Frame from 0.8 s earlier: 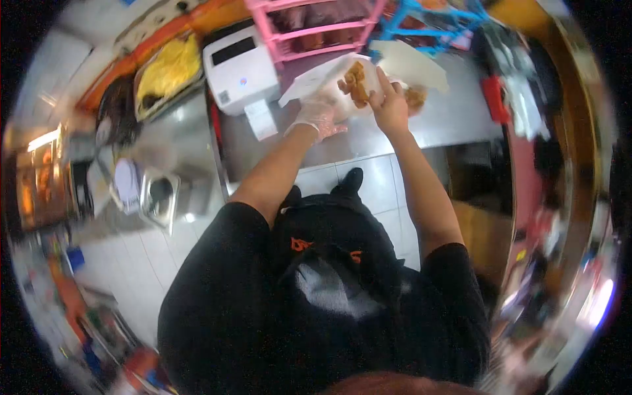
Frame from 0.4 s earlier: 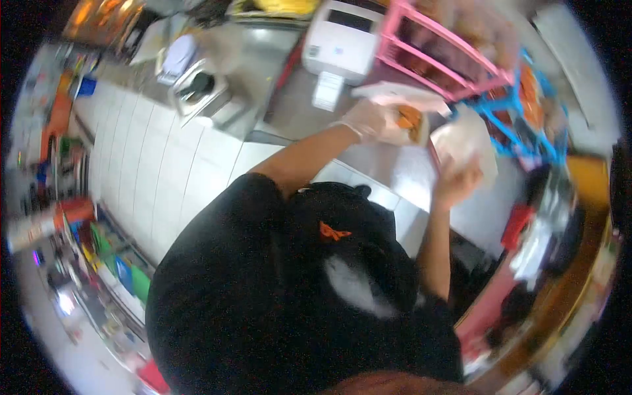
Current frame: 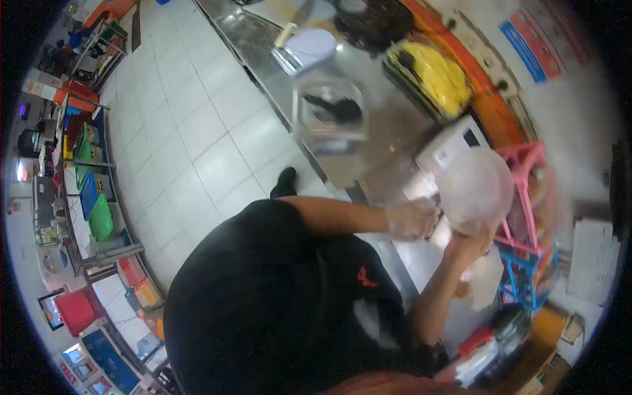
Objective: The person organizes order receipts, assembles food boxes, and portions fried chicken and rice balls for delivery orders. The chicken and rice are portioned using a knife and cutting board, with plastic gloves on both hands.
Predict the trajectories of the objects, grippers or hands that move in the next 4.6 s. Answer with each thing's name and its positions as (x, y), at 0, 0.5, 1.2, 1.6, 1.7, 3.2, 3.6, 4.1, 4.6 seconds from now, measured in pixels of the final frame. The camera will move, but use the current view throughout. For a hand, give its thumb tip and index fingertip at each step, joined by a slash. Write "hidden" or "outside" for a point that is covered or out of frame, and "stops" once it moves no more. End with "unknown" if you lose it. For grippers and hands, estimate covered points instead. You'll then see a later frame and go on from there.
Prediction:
translucent plastic bowl: (474, 188) (316, 40) stops
small black serving scoop: (408, 63) (408, 63) (408, 61) (406, 58) (406, 58) (405, 58) (426, 77) (462, 265) (451, 247)
left hand: (425, 237)/(426, 234) (252, 71)/(254, 61) (376, 36)/(376, 33) (408, 37)/(409, 32) (413, 41)/(419, 35) (400, 39)/(400, 50) (386, 40)/(398, 37) (342, 48)/(346, 46) (330, 41)/(333, 34)
right hand: (485, 221)/(493, 210) (334, 42)/(343, 42) (413, 75)/(415, 76) (412, 72)/(413, 71) (403, 65)/(405, 69) (406, 64)/(402, 69) (427, 93)/(419, 94) (455, 275)/(448, 273) (443, 256)/(439, 254)

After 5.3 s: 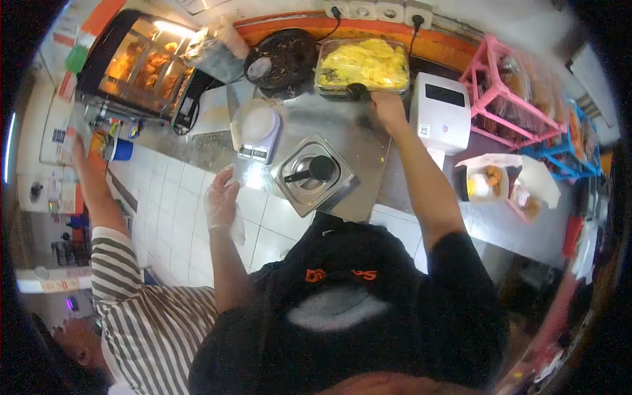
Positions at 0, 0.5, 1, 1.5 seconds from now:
small black serving scoop: (358, 92) (283, 118) hidden hidden
left hand: (236, 182)/(232, 167) (239, 177)/(235, 169) (306, 116)/(295, 98) (335, 79)/(336, 52)
right hand: (376, 99)/(377, 102) (385, 121)/(387, 113) (429, 226)/(431, 223) (380, 269)/(385, 266)

